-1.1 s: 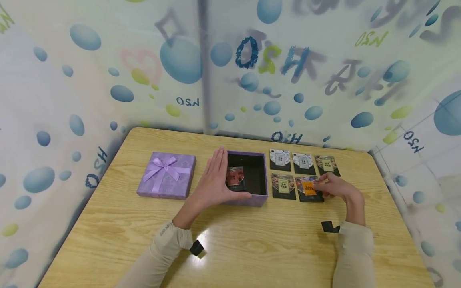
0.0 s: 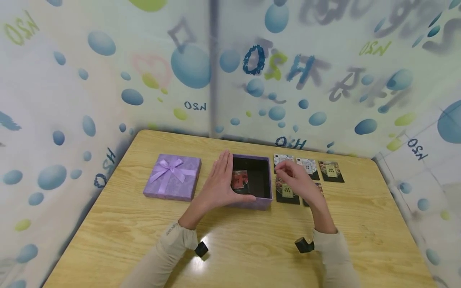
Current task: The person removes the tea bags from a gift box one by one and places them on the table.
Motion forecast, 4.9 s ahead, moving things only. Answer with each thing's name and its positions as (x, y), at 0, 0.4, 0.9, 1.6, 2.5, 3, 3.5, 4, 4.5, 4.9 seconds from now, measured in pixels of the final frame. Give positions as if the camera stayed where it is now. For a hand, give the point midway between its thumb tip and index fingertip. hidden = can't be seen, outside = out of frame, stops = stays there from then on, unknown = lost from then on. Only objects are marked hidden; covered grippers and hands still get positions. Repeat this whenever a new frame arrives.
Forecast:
black tea bag with red label: (240, 181) (240, 181) (240, 181) (240, 181) (239, 181) (239, 177) (239, 174) (239, 171) (239, 169) (241, 167)
right hand: (273, 171) (261, 171) (246, 172) (238, 172) (240, 171) (239, 177) (240, 168) (241, 168) (242, 165) (244, 163)

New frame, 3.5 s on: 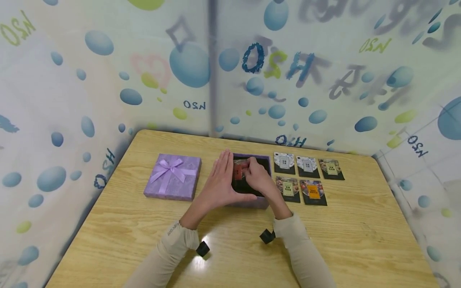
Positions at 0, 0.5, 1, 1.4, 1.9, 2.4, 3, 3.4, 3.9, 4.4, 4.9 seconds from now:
black tea bag with red label: (240, 173) (239, 170) (240, 169) (241, 166) (246, 163) (252, 161) (257, 159) (261, 158) (266, 159) (280, 162) (298, 163)
right hand: (240, 168) (241, 167) (242, 164) (245, 162) (252, 159) (258, 157) (263, 156) (266, 156) (271, 155) (285, 159) (304, 160)

